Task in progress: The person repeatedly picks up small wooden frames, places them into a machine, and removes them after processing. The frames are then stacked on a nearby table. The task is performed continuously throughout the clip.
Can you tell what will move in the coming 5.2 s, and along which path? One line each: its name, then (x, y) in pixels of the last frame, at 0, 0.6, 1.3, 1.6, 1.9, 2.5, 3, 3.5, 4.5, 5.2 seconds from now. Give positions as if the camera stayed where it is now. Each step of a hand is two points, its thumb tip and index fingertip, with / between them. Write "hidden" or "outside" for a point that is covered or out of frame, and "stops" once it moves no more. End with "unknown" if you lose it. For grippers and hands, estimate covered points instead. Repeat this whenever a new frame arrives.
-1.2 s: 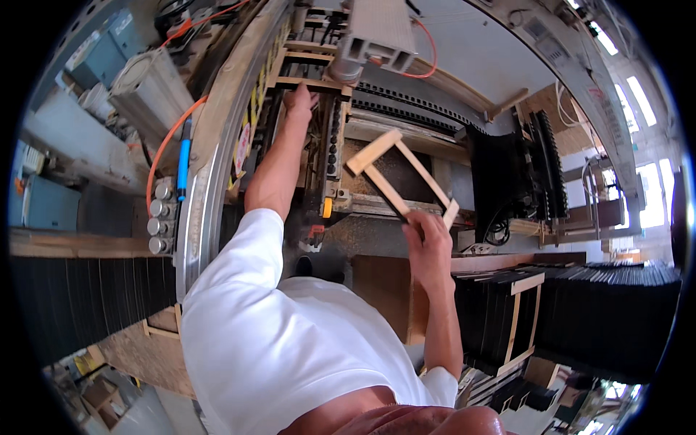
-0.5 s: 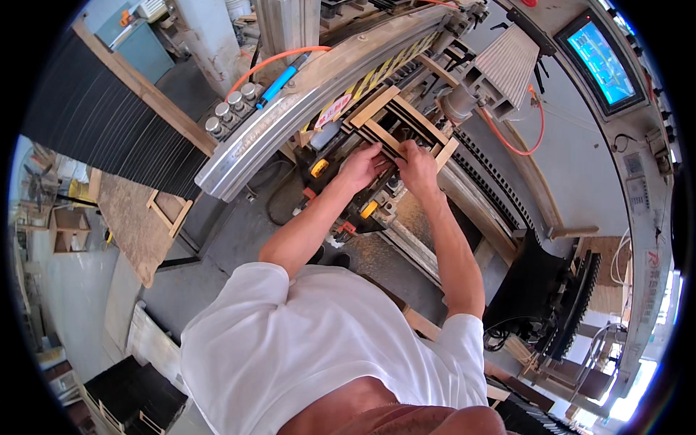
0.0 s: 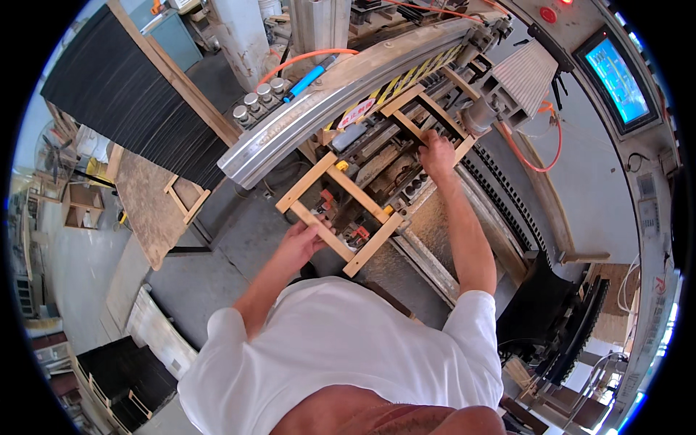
small wooden frame: (339, 213) (272, 231) (282, 235) (292, 230) (275, 237) (225, 252) (181, 211) (182, 191) stops
small wooden frame: (428, 122) (438, 107) (451, 92) (448, 90) (455, 97) (450, 90) hidden hidden hidden (449, 98)
left hand: (316, 225)/(324, 218) (259, 240)/(265, 235) (273, 246)/(275, 244) (283, 240)/(286, 238) (274, 242)/(275, 238) (226, 257)/(224, 254) (175, 218)/(175, 218) (186, 195)/(181, 196) (209, 208)/(206, 195) (326, 241)/(330, 232)
right hand: (424, 149)/(427, 138) (433, 129)/(433, 120) (444, 100)/(442, 96) (439, 99)/(439, 97) (442, 101)/(443, 92) (444, 102)/(448, 96) (365, 175)/(368, 173) (346, 295)/(349, 294) (336, 295)/(337, 294) (448, 429)/(458, 434)

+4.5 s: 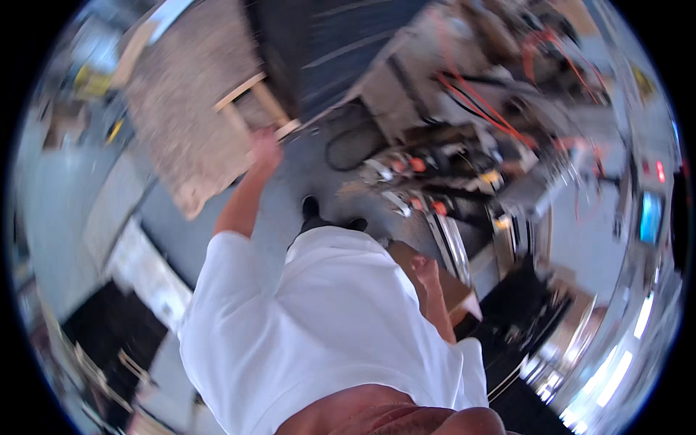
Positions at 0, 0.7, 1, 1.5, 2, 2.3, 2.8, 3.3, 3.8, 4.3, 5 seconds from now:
small wooden frame: hidden (562, 148) (562, 148) (543, 125) (537, 157) (540, 170) (520, 199) (476, 219) (416, 215) (418, 210) (384, 225)
small wooden frame: hidden (505, 379) (508, 377) (560, 330) (555, 200) (541, 166) (540, 147) (545, 139) (541, 114) (546, 126) (545, 118)
left hand: (276, 145)/(274, 128) (434, 217)/(437, 209) (516, 191)/(516, 188) (539, 127)/(530, 126) (517, 168)/(516, 166) (514, 172)/(518, 169) (488, 196)/(487, 187) (429, 224)/(427, 214) (381, 217)/(377, 209) (402, 206)/(395, 200) (373, 216)/(366, 212)
right hand: (413, 262)/(414, 260) (505, 374)/(509, 378) (500, 378)/(507, 375) (542, 352)/(551, 344) (544, 215)/(549, 205) (527, 187)/(534, 179) (530, 162)/(535, 153) (536, 147)/(537, 139) (532, 124)/(531, 122) (538, 125)/(539, 117) (536, 121)/(539, 111)

